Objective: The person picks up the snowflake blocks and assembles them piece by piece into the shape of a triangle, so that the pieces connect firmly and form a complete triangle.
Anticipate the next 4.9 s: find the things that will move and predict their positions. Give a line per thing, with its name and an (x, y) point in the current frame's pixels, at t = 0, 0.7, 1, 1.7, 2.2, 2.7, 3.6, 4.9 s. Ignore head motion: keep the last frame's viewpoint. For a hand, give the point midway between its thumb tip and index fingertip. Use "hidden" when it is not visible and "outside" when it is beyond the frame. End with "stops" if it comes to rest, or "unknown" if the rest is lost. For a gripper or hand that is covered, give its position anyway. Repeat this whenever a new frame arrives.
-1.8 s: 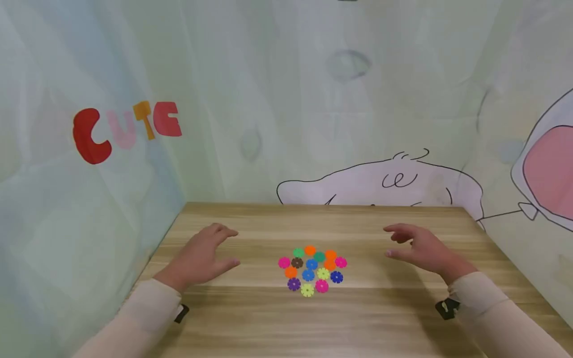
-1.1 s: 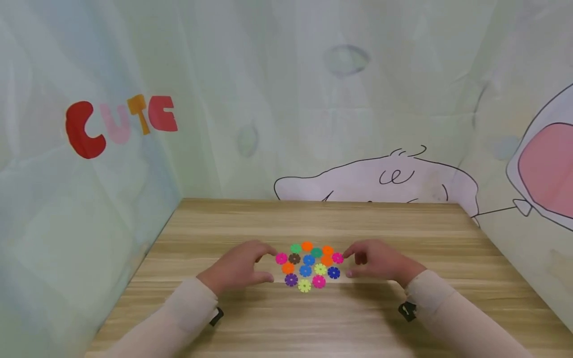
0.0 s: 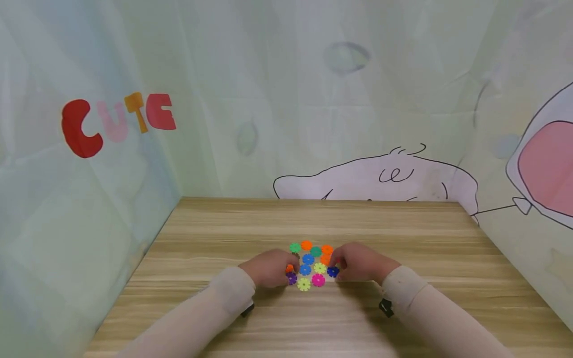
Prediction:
purple snowflake block: (292, 279) (294, 280) (294, 281) (294, 283) (293, 264) (288, 247) (291, 251) (292, 253)
dark blue snowflake block: (333, 271) (334, 273) (336, 274) (331, 268) (329, 254) (321, 246) (308, 252) (306, 254)
left hand: (282, 278) (282, 278) (282, 280) (281, 281) (283, 263) (277, 245) (281, 252) (285, 253)
right hand: (322, 274) (323, 274) (326, 273) (318, 268) (315, 254) (309, 248) (298, 252) (296, 255)

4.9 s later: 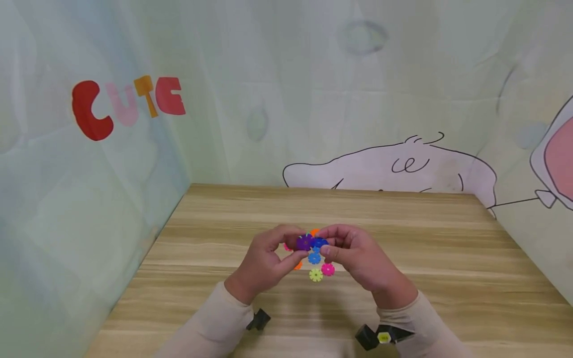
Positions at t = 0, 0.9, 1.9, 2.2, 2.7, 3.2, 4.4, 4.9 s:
purple snowflake block: (304, 243) (293, 230) (291, 230) (290, 228) (289, 227) (290, 229) (297, 237) (287, 242)
dark blue snowflake block: (319, 244) (306, 228) (304, 227) (304, 226) (302, 226) (304, 227) (309, 236) (299, 240)
yellow snowflake block: (316, 274) (315, 275) (319, 287) (318, 287) (321, 285) (324, 234) (321, 236) (314, 239)
left hand: (297, 243) (284, 230) (282, 229) (282, 229) (281, 229) (282, 229) (288, 238) (289, 239)
right hand: (308, 244) (304, 270) (313, 280) (308, 284) (309, 284) (311, 233) (308, 234) (303, 234)

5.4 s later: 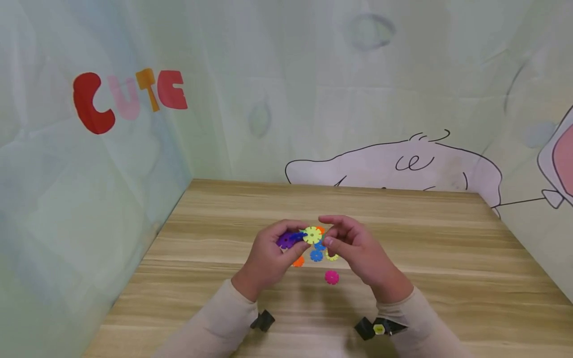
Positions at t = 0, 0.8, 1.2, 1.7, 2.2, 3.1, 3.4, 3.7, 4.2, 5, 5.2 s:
purple snowflake block: (286, 242) (287, 239) (285, 238) (280, 237) (282, 239) (283, 241) (282, 242) (284, 243) (282, 241) (274, 236) (272, 235)
dark blue snowflake block: (297, 237) (299, 234) (297, 233) (294, 232) (295, 234) (295, 236) (295, 237) (295, 239) (293, 237) (285, 231) (283, 230)
yellow snowflake block: (312, 235) (313, 237) (311, 235) (309, 234) (310, 236) (310, 238) (309, 237) (310, 240) (308, 238) (300, 230) (297, 228)
pink snowflake block: (331, 276) (331, 276) (333, 276) (329, 236) (327, 233) (326, 236) (324, 236) (323, 239) (322, 236) (313, 226) (311, 224)
right hand: (310, 229) (319, 275) (323, 277) (316, 236) (317, 232) (314, 235) (314, 235) (313, 238) (313, 234) (315, 228) (310, 236)

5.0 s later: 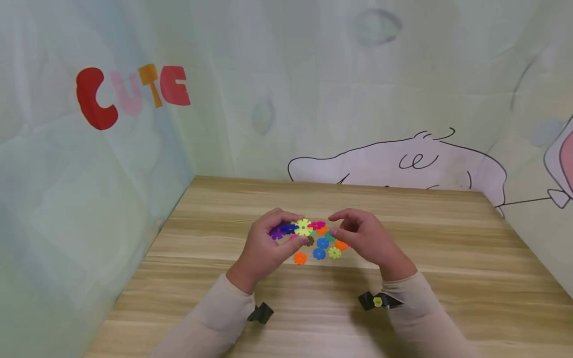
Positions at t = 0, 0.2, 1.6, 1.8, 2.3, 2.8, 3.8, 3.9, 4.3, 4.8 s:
purple snowflake block: (277, 234) (275, 233) (275, 233) (275, 233) (275, 233) (277, 235) (282, 238) (283, 239) (279, 231) (271, 208)
dark blue snowflake block: (288, 229) (286, 228) (287, 228) (286, 228) (286, 228) (288, 230) (292, 234) (293, 236) (289, 229) (280, 213)
yellow snowflake block: (304, 228) (301, 226) (301, 227) (300, 227) (301, 227) (303, 229) (305, 233) (307, 234) (303, 228) (293, 222)
pink snowflake block: (318, 225) (316, 223) (316, 225) (315, 225) (315, 225) (316, 228) (319, 232) (320, 234) (315, 230) (300, 230)
yellow snowflake block: (334, 253) (334, 253) (338, 259) (330, 246) (333, 224) (333, 228) (333, 230) (333, 232) (329, 229) (311, 237)
left hand: (295, 229) (294, 228) (293, 229) (293, 228) (293, 229) (295, 231) (299, 235) (300, 236) (291, 225) (269, 206)
right hand: (318, 226) (313, 234) (328, 258) (318, 244) (320, 220) (320, 223) (319, 226) (318, 227) (315, 227) (302, 235)

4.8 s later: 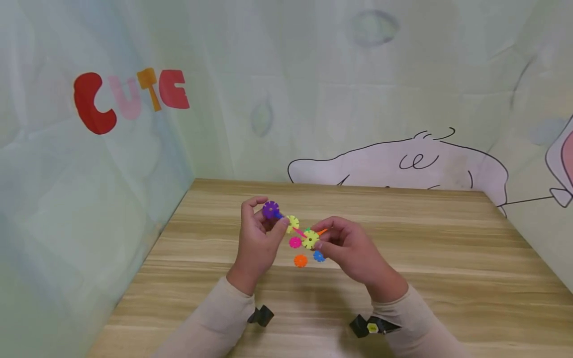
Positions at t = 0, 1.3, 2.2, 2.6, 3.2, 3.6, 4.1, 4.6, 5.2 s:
purple snowflake block: (270, 210) (278, 204) (283, 207) (288, 211) (300, 221) (302, 223) stops
dark blue snowflake block: (279, 215) (276, 214) (281, 218) (287, 222) (296, 232) (299, 234) stops
yellow snowflake block: (292, 224) (271, 225) (275, 229) (279, 232) (288, 241) (290, 243) stops
pink snowflake block: (300, 232) hidden hidden hidden hidden (288, 265) (289, 265) (289, 266) hidden
yellow snowflake block: (310, 240) (278, 254) (279, 256) (281, 262) (286, 268) (288, 270) stops
orange snowflake block: (301, 261) (313, 268) (324, 276) (318, 234) stops
left hand: (268, 208) (272, 204) (276, 208) (281, 212) (293, 222) (296, 224) stops
right hand: (302, 238) (302, 269) (312, 272) (303, 232) (306, 226) (305, 227) stops

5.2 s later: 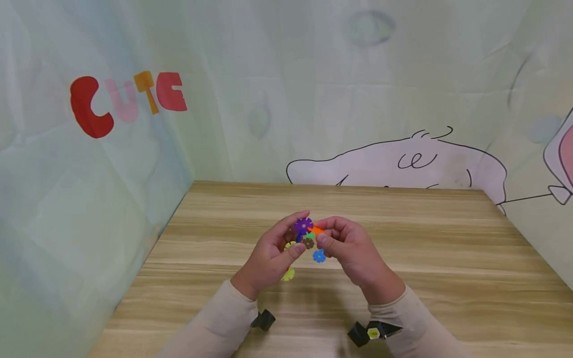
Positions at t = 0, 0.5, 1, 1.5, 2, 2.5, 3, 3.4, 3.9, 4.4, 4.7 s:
purple snowflake block: (304, 226) (297, 219) (293, 216) (290, 215) (290, 215) (295, 219) (298, 221) (297, 222) (298, 224) (293, 218) (291, 216)
dark blue snowflake block: (299, 237) (294, 230) (292, 227) (289, 226) (290, 226) (293, 230) (296, 232) (295, 233) (295, 235) (291, 229) (289, 227)
yellow snowflake block: (290, 246) (285, 240) (283, 239) (281, 238) (281, 237) (285, 241) (287, 243) (287, 244) (287, 245) (284, 240) (282, 239)
orange snowflake block: (316, 231) (309, 223) (307, 219) (305, 218) (305, 217) (309, 222) (312, 224) (311, 225) (311, 227) (305, 220) (303, 218)
pink snowflake block: (352, 244) (352, 244) (352, 244) (355, 249) (339, 223) (327, 223) (326, 225) (325, 227) (324, 229) (317, 221) (315, 219)
left hand: (297, 227) (290, 220) (287, 218) (284, 216) (284, 216) (289, 220) (291, 223) (291, 223) (293, 225) (288, 220) (286, 218)
right hand: (304, 232) (323, 216) (338, 242) (345, 250) (328, 223) (316, 222) (316, 224) (315, 226) (314, 228) (319, 219) (330, 233)

